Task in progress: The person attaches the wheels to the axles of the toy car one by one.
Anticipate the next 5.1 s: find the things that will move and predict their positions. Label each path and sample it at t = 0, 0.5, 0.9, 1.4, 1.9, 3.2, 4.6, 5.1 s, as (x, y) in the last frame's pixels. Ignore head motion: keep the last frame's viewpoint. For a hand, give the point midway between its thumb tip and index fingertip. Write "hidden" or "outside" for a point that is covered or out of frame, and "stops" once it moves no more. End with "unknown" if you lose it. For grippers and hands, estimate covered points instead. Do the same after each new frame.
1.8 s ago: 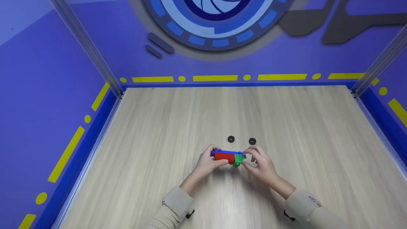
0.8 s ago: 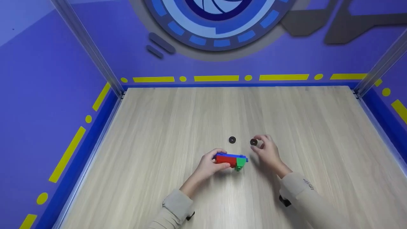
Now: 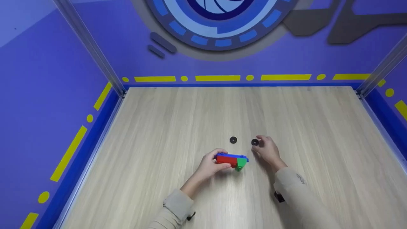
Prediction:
black toy wheel: (255, 142) (255, 143) (255, 145) (254, 148) (252, 152) (245, 157) stops
right hand: (257, 144) (255, 145) (256, 147) (256, 151) (252, 154) (246, 160) stops

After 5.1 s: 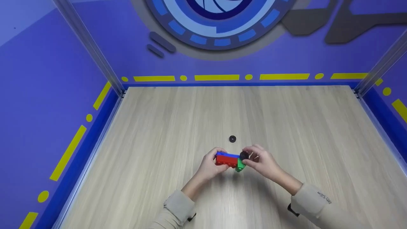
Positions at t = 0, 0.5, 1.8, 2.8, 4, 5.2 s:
right hand: (244, 159) (245, 161) (243, 164) stops

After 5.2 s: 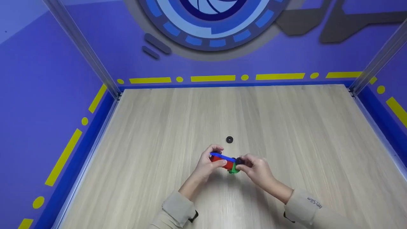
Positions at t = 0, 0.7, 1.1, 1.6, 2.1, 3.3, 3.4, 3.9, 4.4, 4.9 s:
right hand: (239, 166) (240, 163) (240, 164) (239, 164) (240, 165) (240, 163) (240, 162) (241, 157) stops

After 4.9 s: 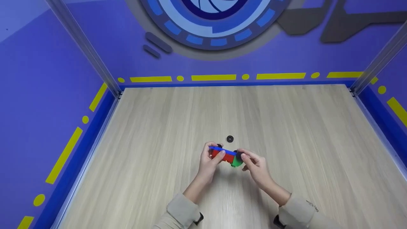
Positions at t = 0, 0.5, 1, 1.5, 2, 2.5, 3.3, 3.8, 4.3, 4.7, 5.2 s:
red, blue and green toy car: (226, 156) (226, 156) (227, 156) (228, 156) (229, 156) (229, 156) (229, 156) (229, 155) (234, 150) stops

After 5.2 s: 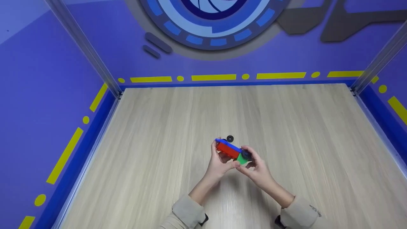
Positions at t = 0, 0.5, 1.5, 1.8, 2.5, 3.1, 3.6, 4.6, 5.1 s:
red, blue and green toy car: (231, 151) (232, 152) (226, 153) (227, 154) (228, 153) (228, 155) (214, 155) (202, 154) (203, 154)
black toy wheel: (246, 155) (246, 154) (240, 158) (240, 159) (242, 160) (241, 163) (226, 162) (212, 158) (214, 158)
left hand: (231, 150) (232, 151) (225, 145) (226, 146) (227, 149) (228, 152) (214, 148) (198, 147) (199, 147)
right hand: (241, 159) (241, 158) (240, 160) (239, 163) (240, 162) (235, 167) (230, 161) (232, 141) (230, 145)

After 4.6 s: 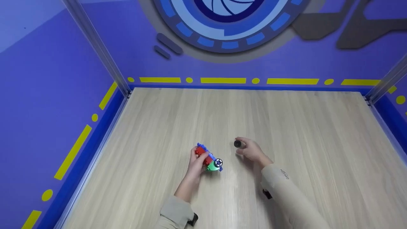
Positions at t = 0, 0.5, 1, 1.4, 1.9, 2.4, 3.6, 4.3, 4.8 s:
red, blue and green toy car: (208, 158) (209, 159) (213, 159) (219, 162) (229, 166) (234, 170) stops
black toy wheel: (218, 163) (220, 163) (224, 164) (230, 169) (241, 174) (244, 180) (249, 181) stops
black toy wheel: (237, 144) (237, 150) (238, 153) (245, 153) (245, 152) (241, 158) (239, 161) stops
left hand: (205, 151) (206, 151) (209, 151) (218, 153) (228, 156) (233, 158) stops
right hand: (239, 146) (237, 151) (238, 155) (245, 155) (246, 154) (240, 160) (239, 164) stops

